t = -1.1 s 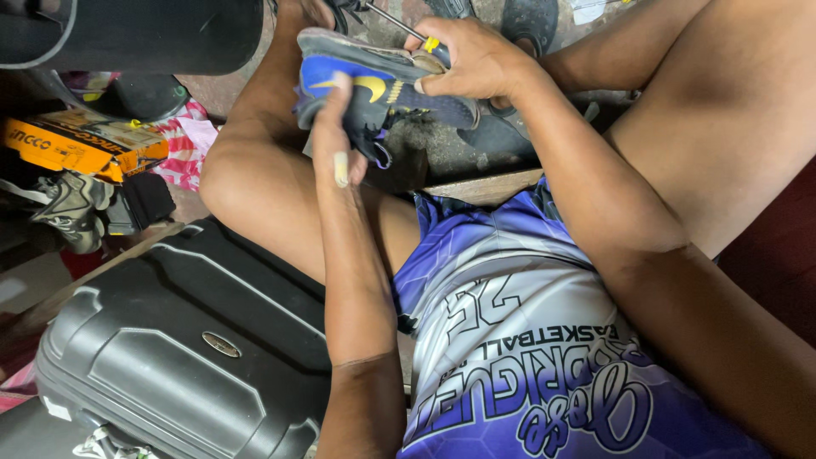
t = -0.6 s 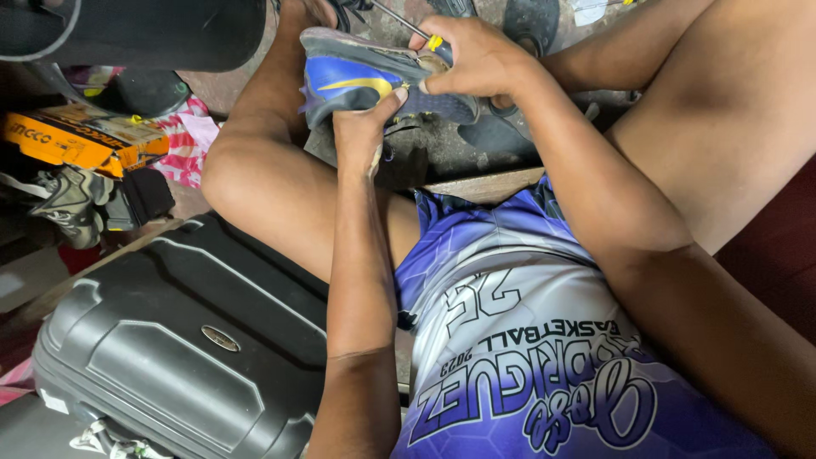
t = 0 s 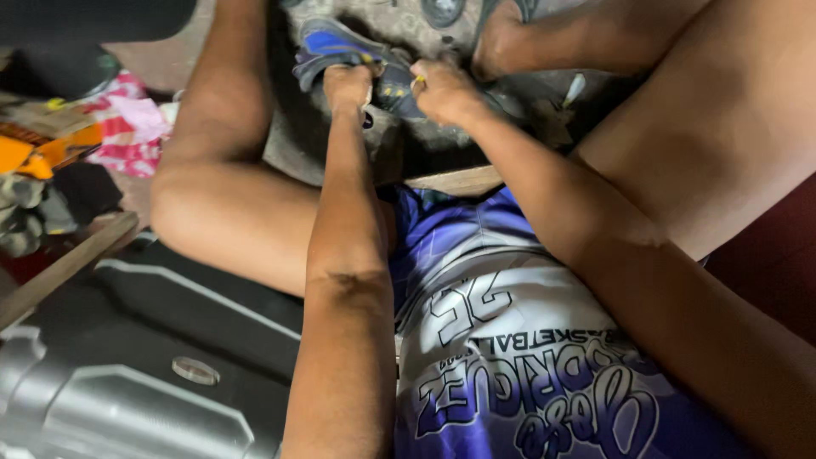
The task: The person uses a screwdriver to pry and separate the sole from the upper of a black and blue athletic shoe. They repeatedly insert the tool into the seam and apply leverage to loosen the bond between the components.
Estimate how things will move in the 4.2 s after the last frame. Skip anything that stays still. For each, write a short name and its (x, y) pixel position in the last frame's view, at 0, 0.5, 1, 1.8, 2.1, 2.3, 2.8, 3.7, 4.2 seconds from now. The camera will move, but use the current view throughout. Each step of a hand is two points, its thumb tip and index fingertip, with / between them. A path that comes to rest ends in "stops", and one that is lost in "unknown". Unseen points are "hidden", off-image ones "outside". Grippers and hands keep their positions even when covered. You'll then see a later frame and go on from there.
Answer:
black and blue athletic shoe: (376, 70) (381, 64) (387, 62) (386, 66) (388, 68) (389, 62) (394, 65) stops
left hand: (380, 68)/(366, 70) (373, 54)/(371, 52) (390, 47)/(383, 50) (393, 49)/(384, 55) (394, 50)/(382, 58) (393, 46)/(381, 52) (398, 47)/(378, 56) (399, 47)/(389, 55) (400, 50)/(388, 61)
right hand: (416, 80)/(415, 73) (430, 94)/(426, 70) (434, 95)/(429, 64) (439, 93)/(433, 77) (434, 96)/(427, 68) (432, 109)/(427, 70) (420, 86)/(422, 63) (426, 100)/(425, 74) (433, 113)/(433, 77)

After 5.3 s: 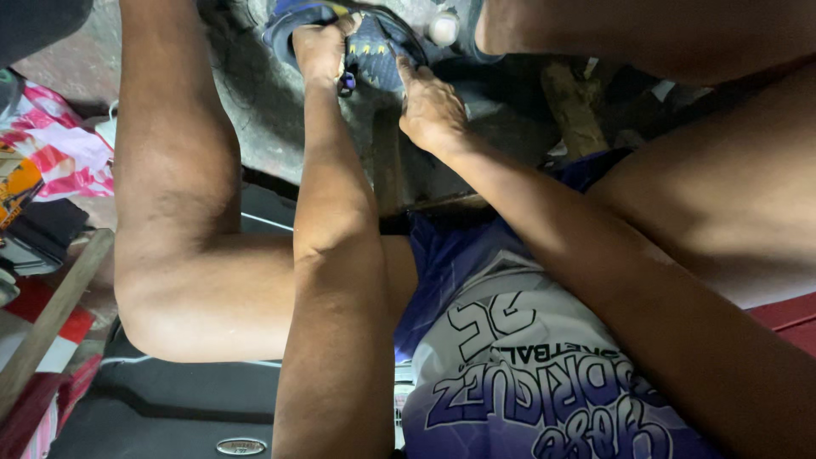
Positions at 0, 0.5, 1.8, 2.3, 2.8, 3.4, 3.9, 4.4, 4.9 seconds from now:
black and blue athletic shoe: (356, 42) (358, 43) (351, 43) (351, 49) (349, 66) (347, 66) (349, 65) (349, 64) (358, 63)
yellow-handled screwdriver: (402, 70) (401, 75) (393, 70) (392, 55) (386, 81) (379, 86) (377, 78) (389, 78) (389, 66)
left hand: (356, 17)/(345, 30) (360, 17)/(348, 36) (353, 21)/(344, 45) (340, 13)/(338, 33) (330, 49)/(329, 53) (334, 48)/(332, 47) (335, 43)/(328, 50) (335, 41)/(337, 45) (343, 44)/(338, 48)
right hand: (412, 110)/(405, 56) (409, 109)/(406, 58) (399, 94)/(396, 52) (398, 88)/(392, 47) (391, 85)/(379, 57) (387, 97)/(376, 68) (392, 96)/(375, 61) (394, 85)/(377, 60) (390, 73)/(379, 53)

